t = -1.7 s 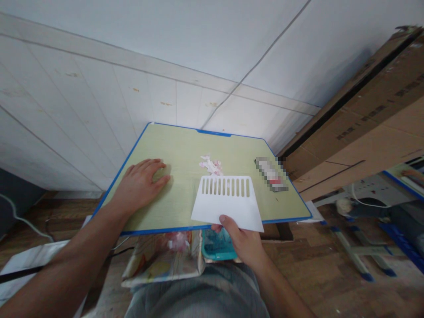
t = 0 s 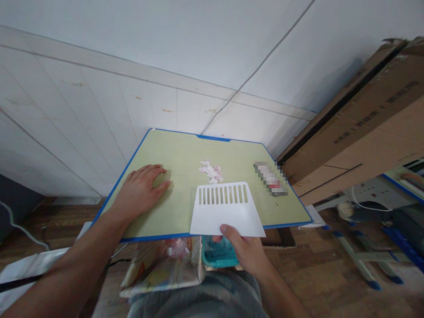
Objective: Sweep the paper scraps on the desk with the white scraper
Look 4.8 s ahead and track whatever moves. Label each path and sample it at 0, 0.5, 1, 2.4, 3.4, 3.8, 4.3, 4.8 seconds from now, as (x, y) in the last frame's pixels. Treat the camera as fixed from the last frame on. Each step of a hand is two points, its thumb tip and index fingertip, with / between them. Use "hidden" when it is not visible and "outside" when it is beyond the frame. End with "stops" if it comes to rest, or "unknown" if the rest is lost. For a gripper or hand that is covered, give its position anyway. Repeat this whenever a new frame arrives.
white slotted scraper: (227, 209) (260, 184) (257, 188) (258, 191) (256, 195) (254, 197) (253, 199) (255, 185)
small paper scrap: hidden (228, 192) (228, 192) (225, 203) (229, 218) (230, 224) (232, 231) hidden
left hand: (167, 181)/(166, 173) (165, 180)/(165, 172) (165, 180)/(163, 172) (166, 181)/(166, 173) (166, 181)/(165, 173) (166, 180)/(166, 173) (166, 180)/(166, 173) (180, 151)/(177, 149)
right hand: (219, 223)/(217, 239) (249, 189)/(248, 196) (249, 193)/(248, 202) (252, 201)/(250, 216) (255, 206)/(256, 221) (253, 208)/(256, 222) (253, 208)/(255, 219) (248, 193)/(247, 201)

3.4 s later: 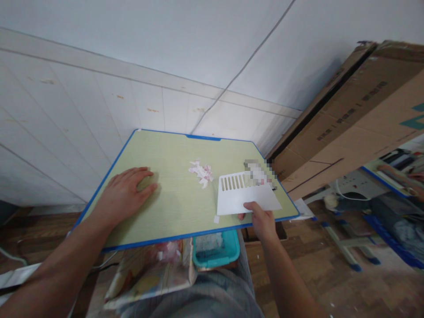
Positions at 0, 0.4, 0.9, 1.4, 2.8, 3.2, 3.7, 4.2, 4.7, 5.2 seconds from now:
white slotted scraper: (246, 193) (244, 195) (242, 198) (245, 184) (241, 170) (243, 173) (241, 176) (243, 175) (246, 182) (240, 188)
small paper scrap: (217, 219) (218, 226) (219, 232) hidden hidden hidden hidden hidden hidden hidden
small paper scrap: hidden hidden hidden hidden (212, 179) (212, 183) (210, 184) (208, 185) (208, 185) (207, 197)
left hand: (154, 184)/(153, 176) (154, 183)/(154, 176) (154, 183)/(154, 176) (168, 152)/(165, 150) (168, 157)/(167, 154) stops
right hand: (245, 204)/(246, 220) (243, 207)/(246, 220) (243, 207)/(245, 217) (238, 192)/(238, 200) (234, 178)/(232, 186) (237, 179)/(234, 186) (234, 181)/(233, 189) (235, 180)/(232, 188) (236, 188)/(232, 199) (233, 196)/(229, 212)

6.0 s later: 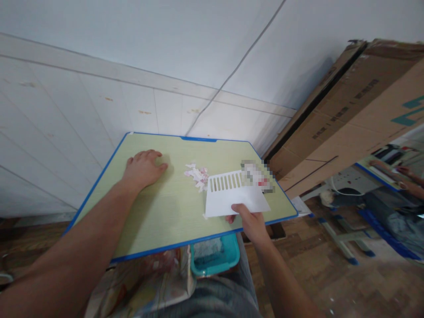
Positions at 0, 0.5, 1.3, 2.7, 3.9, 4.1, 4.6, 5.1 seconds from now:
white slotted scraper: (235, 193) (235, 194) (233, 200) (240, 183) (235, 195) (236, 199) (234, 200) (241, 192)
small paper scrap: (205, 216) (207, 223) (210, 240) hidden hidden hidden hidden hidden
small paper scrap: hidden hidden hidden (207, 192) (205, 221) (207, 230) (210, 237) hidden
left hand: (164, 163)/(160, 156) (164, 162)/(160, 156) (132, 197)/(124, 185) (134, 203)/(136, 183) (137, 199)/(135, 186) stops
right hand: (232, 204)/(232, 219) (233, 207)/(234, 219) (234, 212)/(236, 218) (231, 188)/(230, 196) (231, 207)/(232, 221) (233, 209)/(236, 218) (234, 211)/(237, 217) (237, 202)/(239, 208)

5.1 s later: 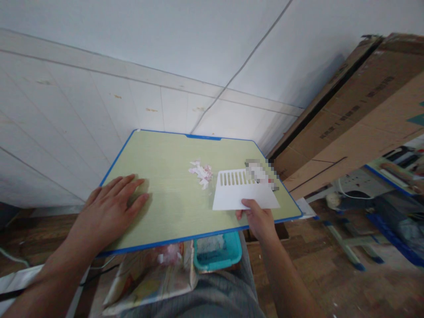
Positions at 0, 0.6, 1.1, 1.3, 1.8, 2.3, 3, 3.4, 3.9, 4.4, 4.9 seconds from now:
white slotted scraper: (244, 190) (241, 182) (242, 185) (240, 186) (242, 188) (243, 192) (249, 188) (246, 189) (238, 174) (239, 187) (240, 179)
left hand: (142, 194)/(141, 181) (142, 196)/(144, 182) (141, 195)/(146, 181) (142, 195)/(146, 180) (142, 195)/(144, 181) (143, 192)/(142, 180) (145, 190)/(142, 178) (146, 189)/(147, 177) (142, 191)/(142, 180) (165, 148)/(162, 145) (170, 156)/(168, 153)
right hand: (240, 200)/(242, 205) (234, 190)/(233, 199) (237, 195)/(239, 209) (236, 196)/(237, 206) (239, 198)/(242, 208) (243, 201)/(247, 210) (239, 198)/(240, 208) (235, 196)/(237, 203) (231, 182)/(230, 191) (235, 194)/(236, 210) (233, 188)/(232, 201)

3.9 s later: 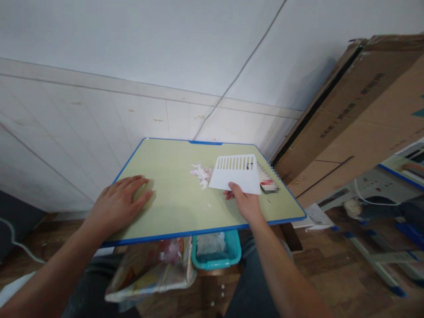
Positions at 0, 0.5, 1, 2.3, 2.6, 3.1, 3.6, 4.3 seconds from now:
white slotted scraper: (236, 174) (237, 186) (238, 179) (238, 188) (236, 189) (240, 191) (241, 191) (239, 198)
small paper scrap: hidden (201, 195) (205, 193) (204, 205) (204, 208) (206, 211) (207, 213) (212, 230)
left hand: (148, 191)/(149, 182) (170, 152)/(168, 151) (174, 160)/(172, 157) (170, 159)/(170, 155) (167, 161)/(164, 154) (163, 162)/(156, 158) stops
right hand: (228, 181)/(228, 190) (233, 193)/(233, 208) (231, 187)/(230, 200) (231, 198)/(232, 213) (231, 198)/(232, 215) (236, 202)/(238, 216) (237, 202)/(238, 217) (237, 208)/(240, 212)

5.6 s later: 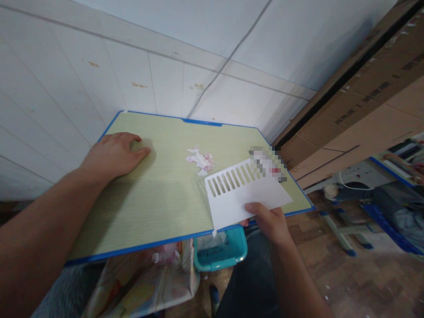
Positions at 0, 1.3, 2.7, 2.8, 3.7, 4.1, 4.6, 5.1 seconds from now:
white slotted scraper: (244, 193) (248, 190) (246, 193) (258, 182) (262, 173) (257, 166) (265, 178) (259, 176)
right hand: (241, 204)/(246, 214) (245, 201)/(251, 212) (245, 202)/(247, 206) (254, 194)/(254, 195) (255, 181)/(254, 188) (247, 172)/(246, 177) (256, 186)/(255, 197) (250, 185)/(248, 197)

